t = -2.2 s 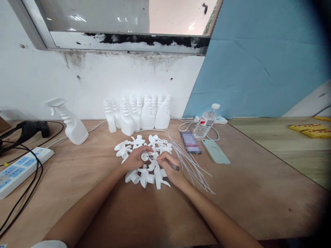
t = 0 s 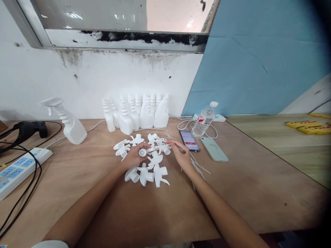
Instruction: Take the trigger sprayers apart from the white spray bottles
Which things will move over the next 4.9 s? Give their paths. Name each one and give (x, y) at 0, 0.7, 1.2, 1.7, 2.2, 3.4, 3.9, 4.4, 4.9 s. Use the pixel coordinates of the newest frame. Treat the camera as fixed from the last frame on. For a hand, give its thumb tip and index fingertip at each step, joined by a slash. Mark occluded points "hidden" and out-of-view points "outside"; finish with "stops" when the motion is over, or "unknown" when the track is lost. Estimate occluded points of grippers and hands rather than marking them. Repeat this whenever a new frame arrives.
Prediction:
white plastic spray bottle body: (74, 130) (74, 130) (74, 130) (74, 130) hidden (138, 128) stops
white trigger sprayer head: (53, 104) (53, 104) (53, 104) (53, 104) hidden (171, 162) (177, 152) (179, 157) (177, 160)
metal tweezers: (178, 147) (185, 146) (184, 146) (184, 146) (185, 146) (177, 151) hidden hidden hidden
left hand: (150, 157)/(150, 150) (147, 150)/(146, 143) (145, 151)/(147, 147) (81, 129)/(52, 125) unknown
right hand: (172, 144)/(167, 143) (180, 141)/(175, 141) (179, 142)/(174, 142) (179, 141)/(175, 142) (179, 140)/(175, 141) (167, 151)/(163, 150) (169, 147)/(165, 148) (173, 143)/(167, 148) (170, 148)/(166, 150)

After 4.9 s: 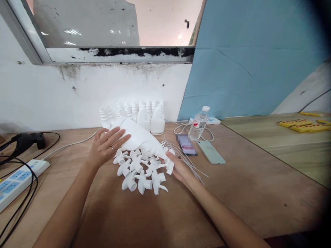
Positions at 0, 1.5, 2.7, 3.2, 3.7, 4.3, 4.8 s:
white plastic spray bottle body: (134, 136) (94, 119) (111, 132) stops
white trigger sprayer head: (169, 165) (174, 146) (172, 149) (172, 150) (161, 160) (146, 161) (147, 163)
metal tweezers: hidden (182, 155) (179, 157) (181, 157) (169, 164) (165, 169) (166, 172)
thin translucent dip tube: hidden (160, 138) (157, 138) (163, 138) (149, 143) (146, 142) (167, 144)
left hand: (119, 141)/(129, 137) (94, 132)/(89, 130) (112, 142)/(107, 141) (112, 139)/(110, 138) (160, 176)/(158, 149) (153, 168)/(149, 154) (150, 171)/(156, 163)
right hand: (166, 153)/(163, 155) (172, 148)/(173, 141) (169, 151)/(169, 145) (168, 152)/(171, 147) (158, 164)/(161, 153) (156, 168)/(158, 163) (159, 164)/(155, 160)

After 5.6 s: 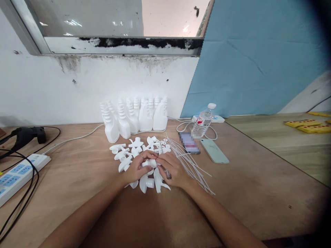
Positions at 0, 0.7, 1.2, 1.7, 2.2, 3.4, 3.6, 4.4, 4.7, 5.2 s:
white trigger sprayer head: (149, 163) (150, 158) (150, 158) (145, 154) (142, 153) (144, 154) (145, 155) (142, 158) stops
metal tweezers: (167, 172) (167, 176) (169, 174) (177, 150) (166, 173) (166, 172) (169, 167) (163, 163) (161, 171) (167, 179)
thin translucent dip tube: (181, 155) (189, 162) (191, 158) (202, 171) (201, 168) stops
left hand: (153, 166)/(156, 160) (155, 160)/(154, 156) (154, 160)/(153, 155) (151, 155)/(151, 152) (145, 150)/(145, 149) (148, 150)/(146, 154) (148, 151)/(147, 155) (145, 149)/(144, 154) stops
right hand: (160, 166)/(155, 163) (159, 163)/(158, 162) (161, 162)/(158, 160) (174, 147)/(174, 141) (163, 171)/(154, 161) (161, 169)/(155, 167) (163, 165)/(158, 168) (160, 162)/(155, 163) (156, 171)/(149, 161) (161, 170)/(152, 162)

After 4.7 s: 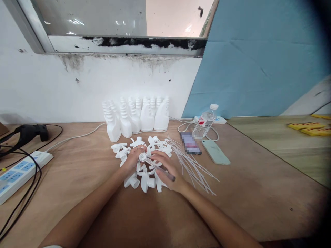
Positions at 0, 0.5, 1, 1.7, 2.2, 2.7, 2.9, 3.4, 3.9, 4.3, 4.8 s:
white trigger sprayer head: (143, 156) (145, 157) (145, 158) (145, 157) (136, 142) stops
metal tweezers: (162, 170) (169, 178) (185, 149) (215, 145) (206, 149) (202, 152) stops
left hand: (146, 147)/(146, 153) (147, 148)/(146, 153) (147, 148)/(147, 154) (148, 149)/(147, 153) (138, 140)/(137, 138) (134, 145)/(136, 144) (103, 135)/(114, 131) (78, 137)/(100, 128) (82, 137)/(101, 129) (86, 139)/(93, 141) (96, 138)/(99, 142)
right hand: (157, 170)/(150, 160) (162, 169)/(154, 161) (178, 144)/(174, 138) (209, 141)/(209, 144) (206, 150)/(201, 147) (205, 150)/(199, 145) (213, 142)/(211, 143) (232, 141)/(232, 144) (228, 138)/(229, 144) (228, 139)/(229, 148) (224, 145)/(227, 144)

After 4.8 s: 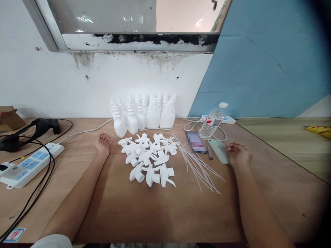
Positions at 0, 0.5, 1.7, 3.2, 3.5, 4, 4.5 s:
white trigger sprayer head: (145, 158) (145, 158) (145, 155) (147, 156) (146, 162) (149, 166) (150, 162)
left hand: (105, 133)/(107, 137) (139, 158)/(144, 149) (144, 147)/(147, 149) (149, 159)/(148, 151) (151, 164)/(151, 161) (154, 170)/(154, 167) (153, 165)/(153, 157)
right hand: (232, 145)/(235, 144) (206, 144)/(203, 141) (178, 150)/(171, 149) (158, 162)/(152, 155) (154, 167)/(153, 159) (156, 170)/(152, 166) (157, 163)/(151, 157)

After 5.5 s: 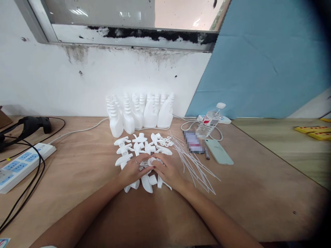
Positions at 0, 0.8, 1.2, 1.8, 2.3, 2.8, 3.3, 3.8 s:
thin translucent dip tube: hidden hidden (193, 158) (196, 148) (185, 144) stops
right hand: (155, 165)/(151, 163) (183, 149)/(181, 150) (187, 152)/(187, 155) (201, 140)/(203, 135) (185, 147)/(186, 141) (184, 148)/(184, 144) stops

